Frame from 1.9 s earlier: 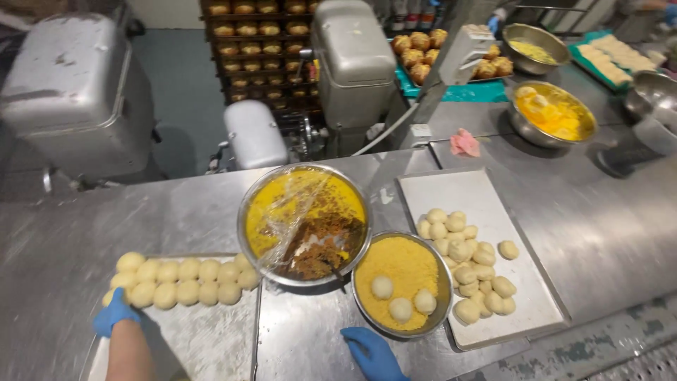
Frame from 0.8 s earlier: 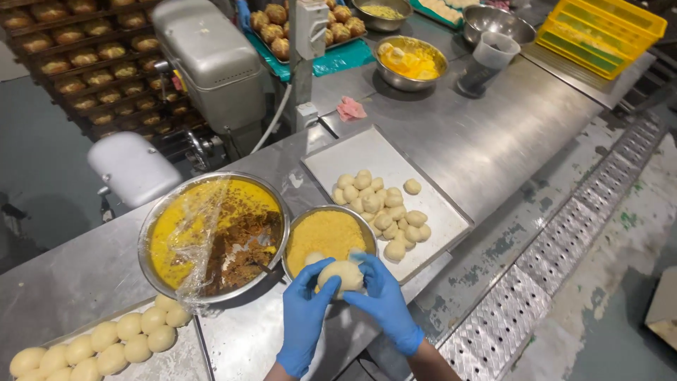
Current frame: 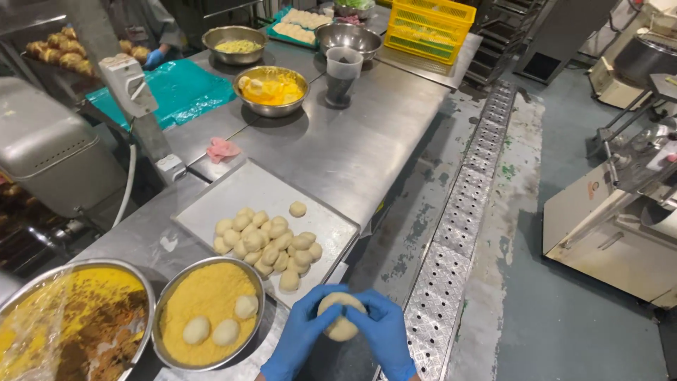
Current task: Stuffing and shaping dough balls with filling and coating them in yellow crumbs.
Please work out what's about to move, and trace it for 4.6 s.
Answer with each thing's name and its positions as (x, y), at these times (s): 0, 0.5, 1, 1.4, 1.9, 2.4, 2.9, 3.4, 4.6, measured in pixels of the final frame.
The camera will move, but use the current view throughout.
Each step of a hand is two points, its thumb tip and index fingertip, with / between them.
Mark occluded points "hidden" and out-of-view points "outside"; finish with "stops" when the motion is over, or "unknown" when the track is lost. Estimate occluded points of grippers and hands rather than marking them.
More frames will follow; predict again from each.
pale dough ball: (342, 315) (357, 313) (309, 312) (286, 324) (281, 337) (272, 328) (290, 345) (299, 338) (282, 327)
left hand: (338, 309)/(340, 290) (357, 313)/(356, 296) (303, 311)/(300, 289) (282, 327)/(281, 312) (273, 339)/(276, 320) (265, 335)/(264, 322) (286, 340)/(287, 327) (292, 328)/(295, 321) (263, 303)/(263, 324)
right hand: (350, 312)/(349, 304) (369, 308)/(369, 306) (325, 304)/(325, 297) (295, 310)/(297, 305) (294, 327)/(295, 324) (287, 328)/(287, 319) (301, 323)/(299, 321) (312, 315)/(316, 324) (291, 305)/(287, 311)

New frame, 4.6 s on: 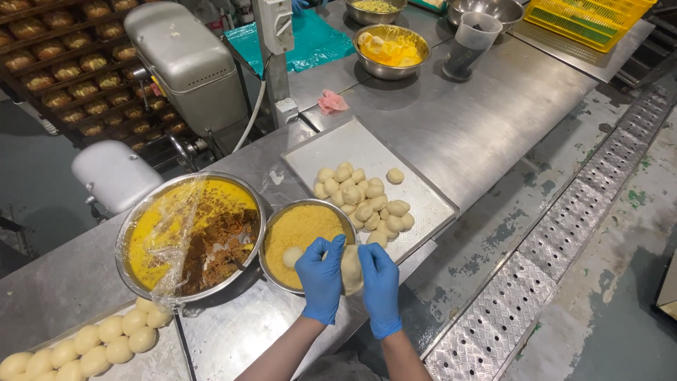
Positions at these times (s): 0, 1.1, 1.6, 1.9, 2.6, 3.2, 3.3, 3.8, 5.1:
pale dough ball: (352, 269) (358, 270) (355, 264) (349, 260) (361, 258) (359, 268) (357, 263) (356, 260) (352, 242)
left hand: (341, 242)/(336, 261) (361, 245)/(349, 261) (345, 232)/(339, 255) (332, 223)/(331, 234) (351, 244)/(352, 234) (356, 263)/(361, 258) (356, 262)/(359, 256) (353, 259)/(353, 249) (354, 240)/(348, 230)
right hand: (365, 252)/(359, 257) (371, 250)/(361, 251) (351, 260)/(349, 249) (350, 265)/(351, 249) (373, 249)/(372, 248) (372, 251)/(371, 239) (373, 254)/(369, 247) (367, 257)/(362, 252) (366, 245)/(371, 246)

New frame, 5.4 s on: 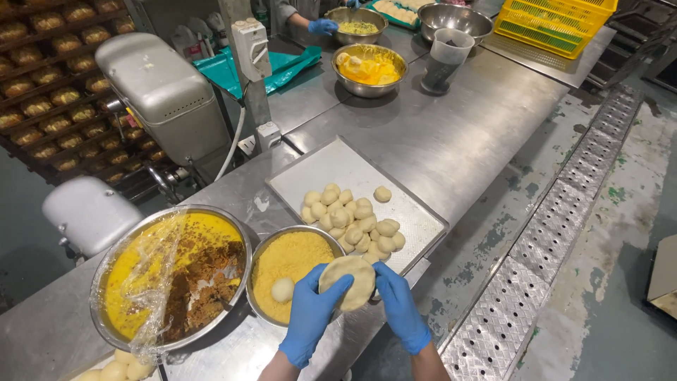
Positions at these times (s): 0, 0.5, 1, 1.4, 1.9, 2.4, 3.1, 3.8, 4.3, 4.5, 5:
pale dough ball: (348, 283) (358, 302) (349, 299) (342, 300) (338, 298) (291, 290) (197, 373) (168, 359) (149, 370) stops
metal spoon: (225, 305) (225, 305) (225, 305) (225, 305) (225, 305) (225, 305) (216, 297) (195, 281) (195, 285) (198, 283) (183, 309)
left hand: (350, 282)/(347, 273) (350, 291)/(352, 282) (343, 300)/(340, 287) (333, 296)/(337, 285) (318, 294)/(324, 268) (289, 290)/(290, 270) (194, 379)/(196, 363) (157, 373)/(161, 356) outside/(138, 366) stops
right hand: (373, 277)/(366, 277) (368, 283)/(364, 281) (362, 287)/(366, 278) (351, 287)/(349, 282) (349, 276)/(346, 270) (312, 279)/(311, 256) (232, 311)/(223, 297) (212, 288)/(215, 288) (207, 289)/(211, 289) (211, 286)/(216, 287) (195, 302)/(193, 304)

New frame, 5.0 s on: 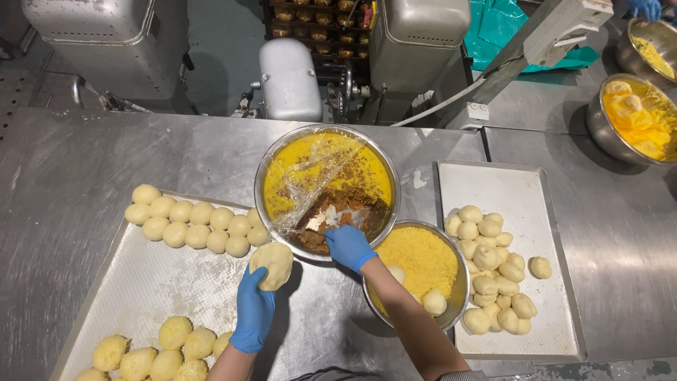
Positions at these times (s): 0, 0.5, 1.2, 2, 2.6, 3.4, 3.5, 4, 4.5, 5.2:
pale dough ball: (271, 266) (271, 266) (270, 266) (323, 227) (324, 228) (313, 251) (317, 256) (370, 312) (402, 344) (407, 364)
metal spoon: (315, 233) (321, 242) (330, 244) (330, 225) (335, 227) (347, 242) stops
left hand: (262, 270)/(265, 250) (261, 270)/(266, 249) (259, 272)/(263, 251) (306, 225)/(319, 211) (312, 231)/(316, 206) (305, 251)/(307, 225) (310, 258)/(312, 229) (360, 312)/(370, 278) (395, 343)/(395, 299) (410, 375)/(433, 328)
right hand: (329, 237)/(324, 235) (332, 248)/(333, 249) (344, 251)/(339, 247) (358, 264)/(354, 244) (358, 273)/(357, 251) (351, 253)/(355, 244) (353, 255)/(359, 240) (395, 323)/(401, 312) (419, 358)/(428, 337) (414, 369)/(412, 352)

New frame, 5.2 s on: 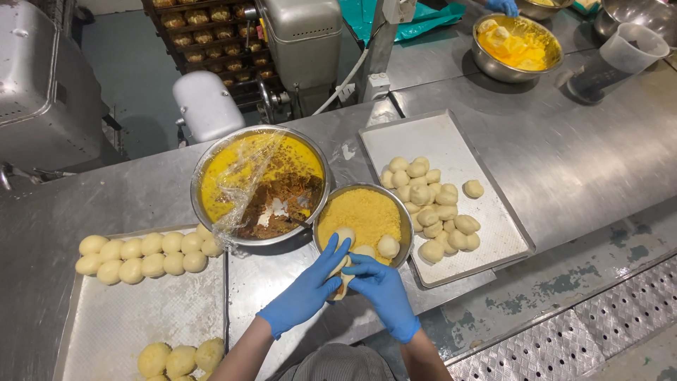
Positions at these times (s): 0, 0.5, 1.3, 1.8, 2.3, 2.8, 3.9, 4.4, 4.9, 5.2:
pale dough ball: (341, 277) (329, 296) (338, 269) (344, 263) (352, 272) (359, 274) (346, 267) (340, 279) (340, 275) (342, 272)
left hand: (339, 281)/(348, 237) (334, 285)/(327, 251) (341, 281)/(339, 255) (342, 268)/(343, 255) (349, 275)/(353, 262) (354, 279)/(361, 249) (336, 252)/(352, 260) (335, 252)/(354, 266) (328, 252)/(345, 261) (331, 249)/(352, 256)
right hand: (353, 282)/(348, 270) (340, 295)/(335, 283) (352, 280)/(348, 268) (355, 280)/(349, 269) (359, 276)/(361, 266) (357, 283)/(364, 267) (350, 283)/(344, 262) (346, 297)/(339, 270) (345, 288)/(343, 266) (352, 276)/(348, 261)

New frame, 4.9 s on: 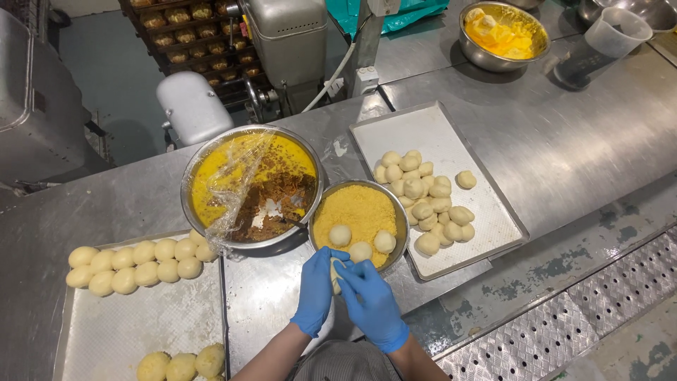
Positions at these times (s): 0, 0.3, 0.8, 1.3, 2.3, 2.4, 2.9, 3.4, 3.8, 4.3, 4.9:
pale dough ball: (337, 275) (339, 272) (334, 257) (334, 254) (347, 269) (347, 266) (347, 266) (381, 208) (382, 211) (382, 211) (380, 220)
left hand: (324, 250)/(342, 258) (327, 247)/(349, 253) (314, 240)/(331, 236) (307, 239)/(332, 230) (336, 250)/(348, 244) (336, 248)/(348, 242) (338, 265)/(329, 246) (329, 275)/(331, 273) (333, 247)/(332, 228) (333, 240)/(341, 221) (347, 265)/(358, 245)
right hand: (342, 286)/(340, 265) (349, 274)/(345, 259) (343, 281)/(349, 249) (341, 294)/(341, 259) (359, 302)/(356, 286) (347, 301)/(345, 285) (355, 264)/(342, 255) (382, 226)/(379, 207) (378, 233)/(386, 218) (372, 257)/(382, 230) (378, 236)/(384, 229)

